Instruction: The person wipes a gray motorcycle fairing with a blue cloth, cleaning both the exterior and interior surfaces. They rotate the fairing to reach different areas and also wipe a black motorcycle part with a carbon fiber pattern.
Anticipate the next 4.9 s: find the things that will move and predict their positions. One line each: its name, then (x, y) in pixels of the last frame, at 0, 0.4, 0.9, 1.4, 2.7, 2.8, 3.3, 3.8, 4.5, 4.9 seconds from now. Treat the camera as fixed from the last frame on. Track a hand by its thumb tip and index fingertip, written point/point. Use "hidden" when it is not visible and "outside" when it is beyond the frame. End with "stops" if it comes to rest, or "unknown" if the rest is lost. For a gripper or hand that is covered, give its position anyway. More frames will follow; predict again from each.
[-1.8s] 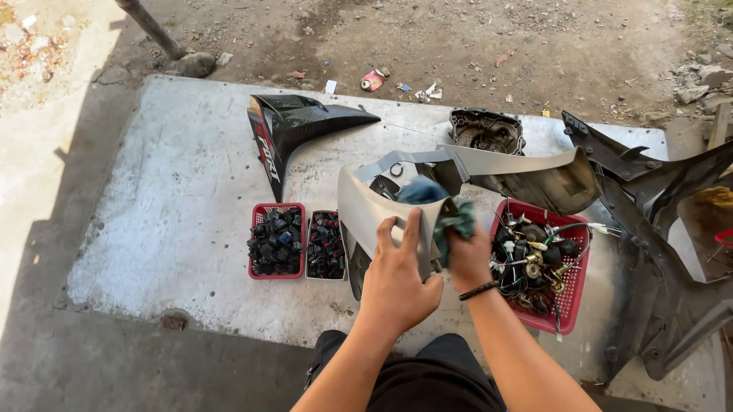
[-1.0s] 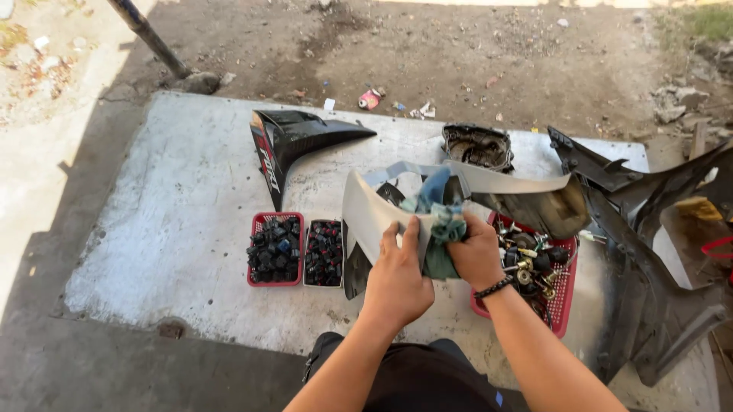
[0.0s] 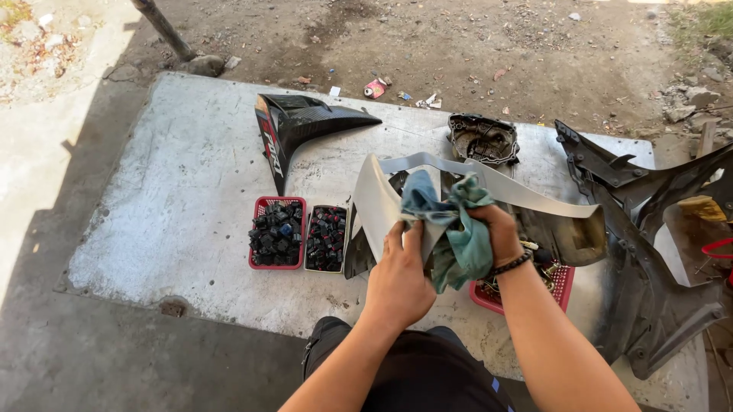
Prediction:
gray motorcycle fairing: (458, 200) (459, 199) (464, 202) (460, 216) (450, 237) (447, 235) (454, 242) (450, 242) (462, 245) (460, 240)
blue-green cloth: (451, 224) (440, 225) (431, 237) (396, 217) (379, 217) (375, 209) (373, 206) (373, 201) (372, 214) (380, 213)
left hand: (414, 273)/(414, 225) (415, 279)/(411, 243) (408, 281)/(403, 250) (402, 298)/(398, 256) (425, 320)/(422, 273) (419, 276)/(417, 280) (393, 269)/(382, 252) (392, 273)/(374, 228) (393, 262)/(359, 215) (403, 252)/(373, 212)
right hand: (474, 209)/(458, 205) (459, 205)/(444, 203) (428, 234)/(427, 226) (412, 244)/(405, 245) (391, 222)/(380, 216) (386, 219)/(376, 218) (377, 206)/(370, 203) (386, 215)/(380, 210) (384, 240)/(373, 220) (404, 236)/(392, 226)

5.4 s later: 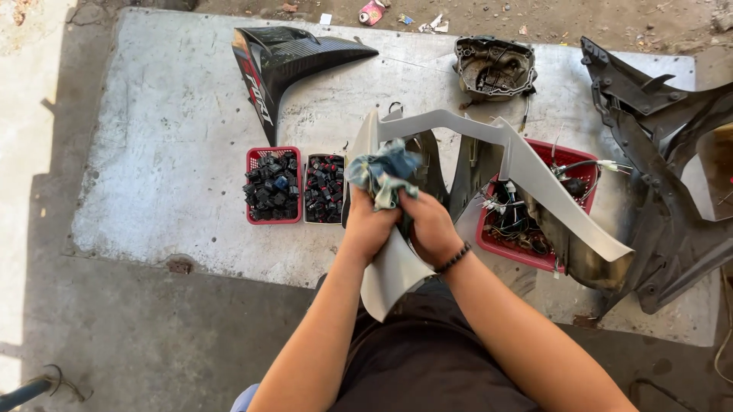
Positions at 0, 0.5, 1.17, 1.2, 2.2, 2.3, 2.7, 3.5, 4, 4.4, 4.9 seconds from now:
gray motorcycle fairing: (467, 189) (473, 191) (461, 193) (460, 193) (463, 196) (462, 200) (460, 201) (452, 201) (459, 197) stops
blue-green cloth: (385, 174) (399, 155) (383, 151) (381, 153) (366, 161) (366, 185) (364, 143) (380, 228) (364, 199) (375, 210) (371, 189)
left hand: (404, 204)/(379, 171) (390, 220)/(357, 165) (393, 231)/(351, 175) (392, 231)/(350, 176) (392, 234)/(360, 181) (388, 235)/(347, 179) (388, 249)/(353, 188) (324, 196)/(336, 172) (318, 196)/(359, 182) (323, 196)/(346, 172) (325, 200)/(347, 183)
right hand: (403, 193)/(382, 186) (413, 142)/(401, 141) (391, 169)/(383, 158) (384, 178)/(378, 166) (373, 184)/(362, 165) (385, 205)/(374, 194) (365, 161)/(360, 137) (409, 247)/(400, 268) (384, 218)/(366, 214) (387, 213)/(368, 214) (382, 189)/(370, 185)

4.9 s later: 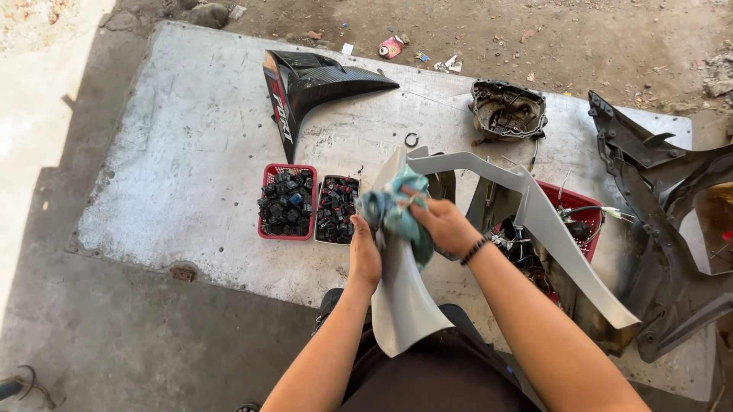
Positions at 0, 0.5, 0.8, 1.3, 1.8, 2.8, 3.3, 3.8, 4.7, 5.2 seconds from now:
blue-green cloth: (397, 208) (388, 228) (382, 187) (383, 198) (387, 205) (386, 185) (392, 183) (397, 209) (397, 203) (406, 195)
left hand: (352, 215)/(370, 201) (357, 209)/(374, 212) (354, 207)/(368, 201) (353, 203)/(367, 198) (363, 205)/(378, 202) (362, 205)/(378, 201) (365, 208)/(378, 203) (371, 206)/(384, 201) (376, 206)/(384, 203) (384, 214)/(381, 199)
right hand: (408, 210)/(396, 205) (412, 239)/(395, 232) (391, 201)/(380, 189) (384, 211)/(373, 202) (391, 223)/(377, 217) (394, 190)/(388, 173) (392, 201)/(389, 181) (397, 224)/(386, 200) (389, 229)/(398, 197) (398, 211)/(408, 198)

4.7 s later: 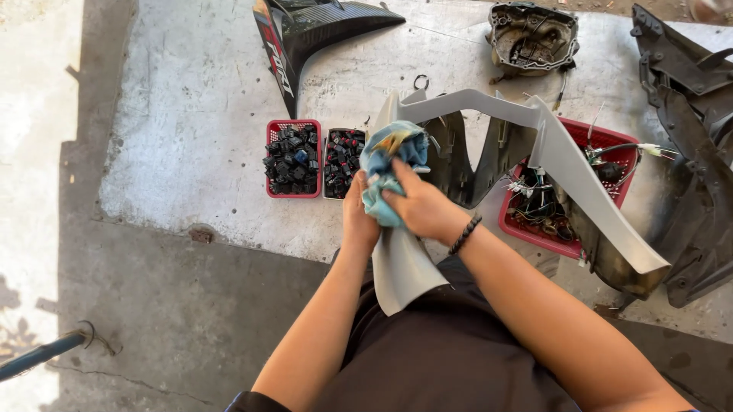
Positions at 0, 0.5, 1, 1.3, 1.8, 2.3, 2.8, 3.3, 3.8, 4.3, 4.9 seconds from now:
gray motorcycle fairing: (483, 172) (487, 176) (486, 175) (488, 174) (488, 176) (485, 180) (485, 175) (491, 180) (465, 182) (468, 181) (449, 159)
blue-green cloth: (392, 166) (400, 156) (398, 160) (399, 152) (396, 163) (393, 188) (398, 196) (429, 211) (562, 189) (557, 190) (554, 193)
left hand: (366, 171)/(379, 166) (376, 179)/(374, 162) (391, 197)/(375, 164) (387, 195)/(378, 172) (391, 201)/(379, 176) (389, 201)/(377, 167) (377, 168)/(371, 160) (398, 164)/(370, 154) (378, 185)/(356, 149) (386, 174)/(388, 135) (518, 227)/(512, 179)
right hand: (384, 194)/(394, 159) (390, 175)/(405, 159) (388, 176)/(404, 161) (378, 157)/(394, 144) (385, 180)/(385, 167) (362, 203)/(385, 174) (373, 213)/(384, 195) (429, 222)/(425, 206) (569, 176)/(580, 164) (579, 190)/(578, 180) (561, 208)/(564, 197)

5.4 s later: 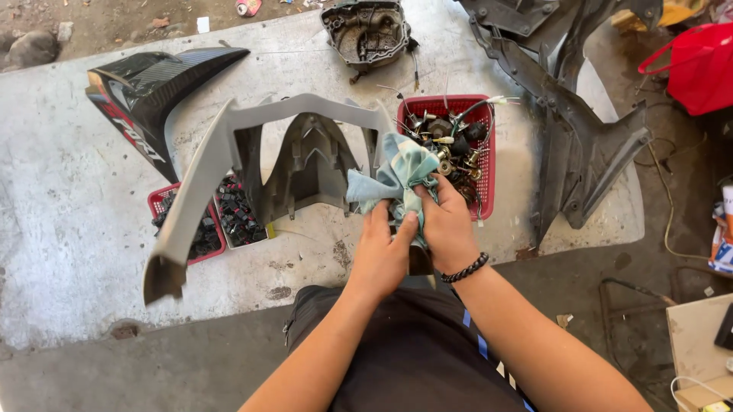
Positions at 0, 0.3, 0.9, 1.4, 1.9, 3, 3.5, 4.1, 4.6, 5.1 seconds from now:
gray motorcycle fairing: (304, 172) (301, 167) (297, 184) (276, 191) (278, 193) (227, 224) (195, 219) (174, 224) (166, 229) (168, 230)
blue-green cloth: (396, 177) (408, 181) (394, 189) (435, 183) (374, 195) (298, 223) (274, 202) (257, 204) (277, 167) (254, 182)
left hand: (416, 213)/(391, 202) (419, 212)/(386, 184) (417, 250)/(395, 233) (369, 234)/(368, 242) (356, 234)/(357, 250) (272, 253)/(284, 267) (224, 256)/(232, 249) (202, 254)/(212, 249) (194, 262)/(206, 257) (169, 279)/(169, 272)
right hand: (416, 191)/(410, 177) (429, 188)/(426, 179) (417, 193)/(417, 193) (470, 157)/(470, 153) (378, 201)/(382, 199) (312, 247)/(312, 219) (294, 222)/(295, 197) (258, 230)/(258, 213) (287, 186)/(286, 165) (259, 224)/(255, 195)

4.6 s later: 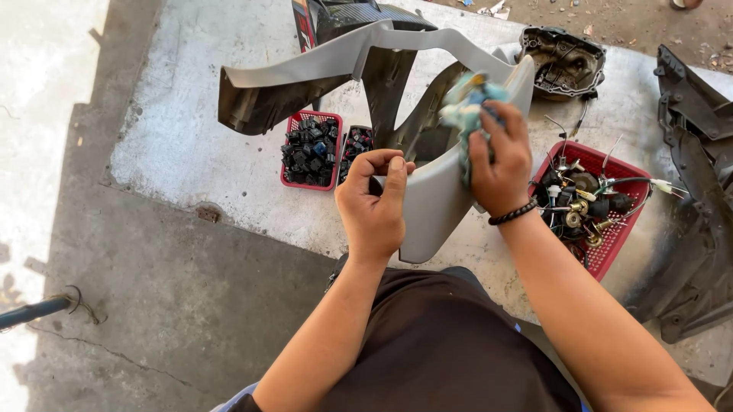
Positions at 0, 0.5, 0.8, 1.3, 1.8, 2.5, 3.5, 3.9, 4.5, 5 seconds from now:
blue-green cloth: (471, 112) (457, 115) (440, 119) (465, 80) (431, 113) (479, 101) (518, 70) (469, 111) (462, 145) (461, 148)
left hand: (398, 159)/(404, 160) (370, 165)/(367, 160) (375, 178)/(345, 160) (359, 183)/(345, 176) (357, 168)/(345, 165) (374, 174)/(361, 165) (368, 191)/(354, 177) (370, 194)/(359, 187) (396, 206)/(382, 206) (401, 203)/(388, 201)
right hand: (474, 132)/(475, 114) (442, 154)/(445, 129) (420, 160)/(430, 130) (449, 109)/(456, 90) (390, 182)/(424, 125) (446, 146)/(468, 114) (508, 72)/(521, 61) (437, 174)/(460, 138) (457, 128)/(475, 136) (459, 119)/(482, 141)

